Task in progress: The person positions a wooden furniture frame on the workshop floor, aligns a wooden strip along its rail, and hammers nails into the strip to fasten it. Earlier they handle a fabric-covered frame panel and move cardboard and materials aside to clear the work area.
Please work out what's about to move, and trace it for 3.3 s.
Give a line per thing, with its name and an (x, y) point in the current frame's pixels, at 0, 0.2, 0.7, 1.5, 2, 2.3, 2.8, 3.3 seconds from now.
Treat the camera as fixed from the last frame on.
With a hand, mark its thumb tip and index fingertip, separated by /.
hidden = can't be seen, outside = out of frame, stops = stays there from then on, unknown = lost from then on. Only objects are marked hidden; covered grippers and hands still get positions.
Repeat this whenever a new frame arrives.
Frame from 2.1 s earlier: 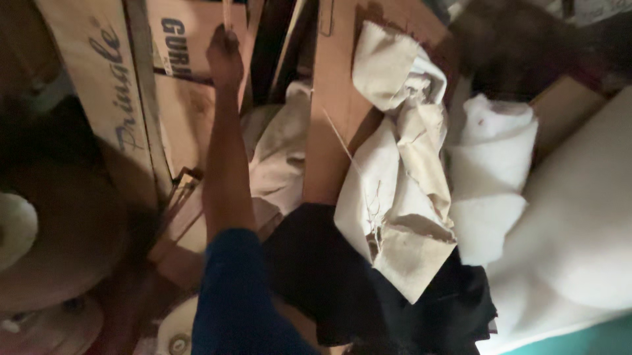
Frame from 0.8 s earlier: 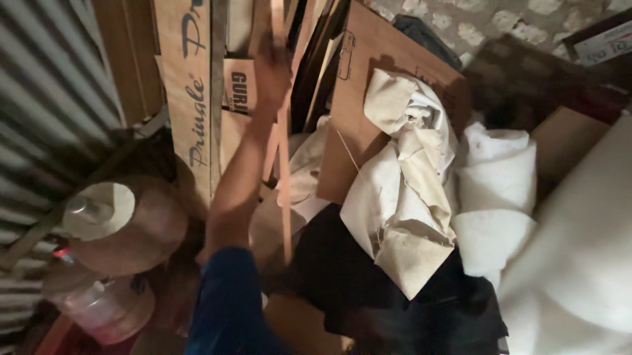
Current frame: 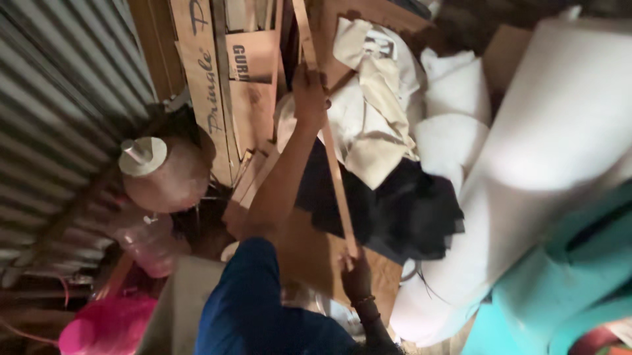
long thin wooden strip: (314, 79) (342, 119) (412, 300) outside outside outside outside outside
left hand: (315, 63)/(315, 52) (345, 92)/(346, 87) (380, 240)/(394, 224) (387, 338)/(407, 329) outside outside outside outside
right hand: (338, 254)/(351, 238) (381, 284)/(391, 275) outside outside unknown

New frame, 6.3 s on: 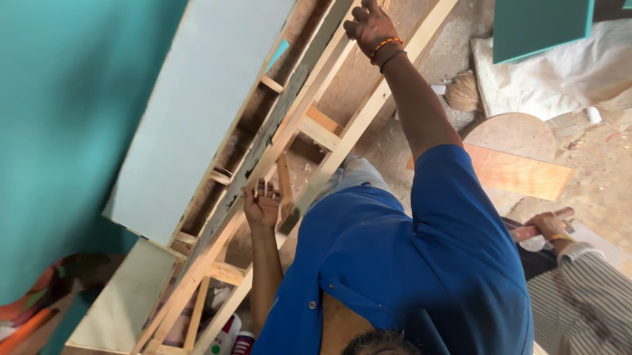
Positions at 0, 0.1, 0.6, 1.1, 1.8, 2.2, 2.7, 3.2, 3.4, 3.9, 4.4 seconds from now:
long thin wooden strip: (265, 168) (258, 171) (262, 156) (280, 138) (304, 104) (304, 104) (304, 104) (304, 104) (304, 104) (304, 104) hidden
left hand: (239, 180)/(253, 174) (242, 170)/(256, 166) (248, 149)/(264, 144) (276, 146)/(279, 154) (364, 65)/(360, 60) outside outside outside outside outside outside
right hand: (340, 20)/(342, 28) (342, 15)/(342, 22) outside/(336, 1) (348, 11)/outside outside outside outside outside outside outside outside

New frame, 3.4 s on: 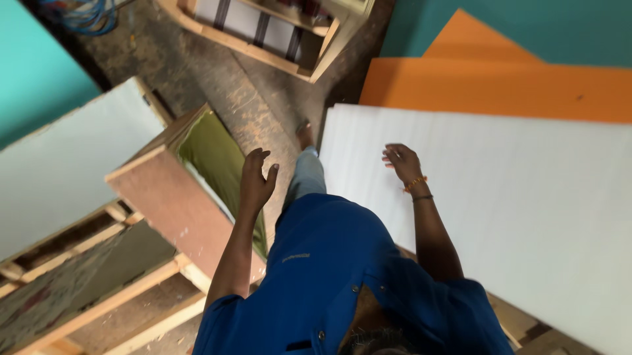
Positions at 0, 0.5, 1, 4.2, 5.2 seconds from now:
left hand: (276, 164)/(268, 151) (310, 68)/(289, 52) outside outside outside
right hand: (386, 148)/(384, 144) (423, 88)/(419, 88) outside outside outside

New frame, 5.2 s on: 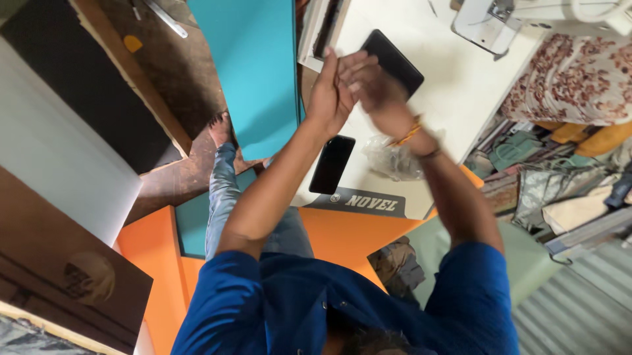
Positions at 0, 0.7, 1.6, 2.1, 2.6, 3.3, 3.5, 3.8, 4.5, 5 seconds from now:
handful of nails: (348, 87) (253, 137) (280, 133) hidden hidden hidden hidden hidden hidden hidden
left hand: (328, 50)/(361, 57) (242, 114)/(252, 129) (272, 113)/(283, 123) (254, 127)/(261, 140) (193, 222)/(204, 251) (142, 325)/(168, 328) outside outside outside outside
right hand: (358, 87)/(355, 77) (448, 9)/(448, 7) (338, 122)/(337, 110) (265, 184)/(264, 177) (262, 217)/(260, 214) (210, 228)/(203, 219) (179, 213)/(172, 197) (198, 198)/(185, 190) (156, 248)/(147, 244) (172, 226)/(165, 215)

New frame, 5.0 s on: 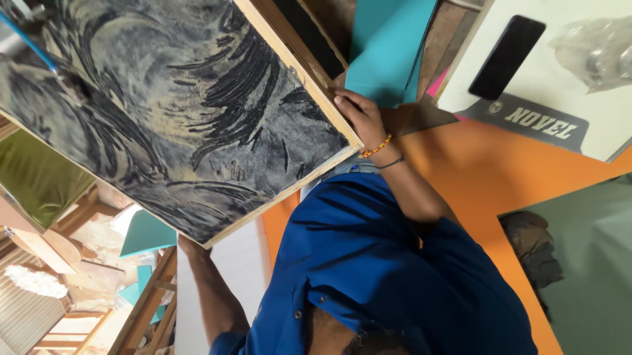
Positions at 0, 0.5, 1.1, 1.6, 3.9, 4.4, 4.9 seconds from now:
left hand: (175, 215)/(185, 197) (207, 222)/(214, 208) (183, 237)/(197, 228) (249, 182)/(252, 197) unknown
right hand: (338, 100)/(331, 95) (365, 69)/(355, 67) (390, 89)/(372, 86) (373, 116)/(372, 118) unknown

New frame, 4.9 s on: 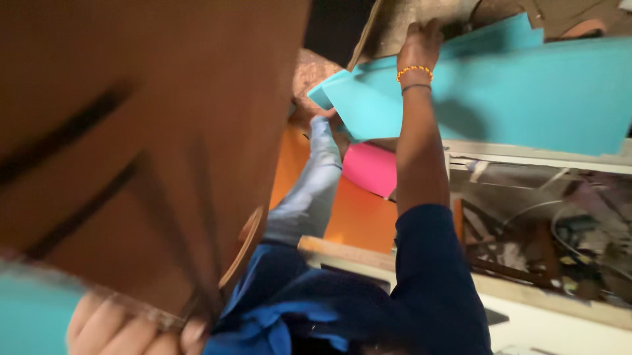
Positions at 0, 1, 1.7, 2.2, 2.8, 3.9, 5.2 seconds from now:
left hand: (197, 291)/(165, 324) outside/(125, 353) outside outside outside unknown
right hand: (415, 20)/(424, 11) outside outside outside outside unknown

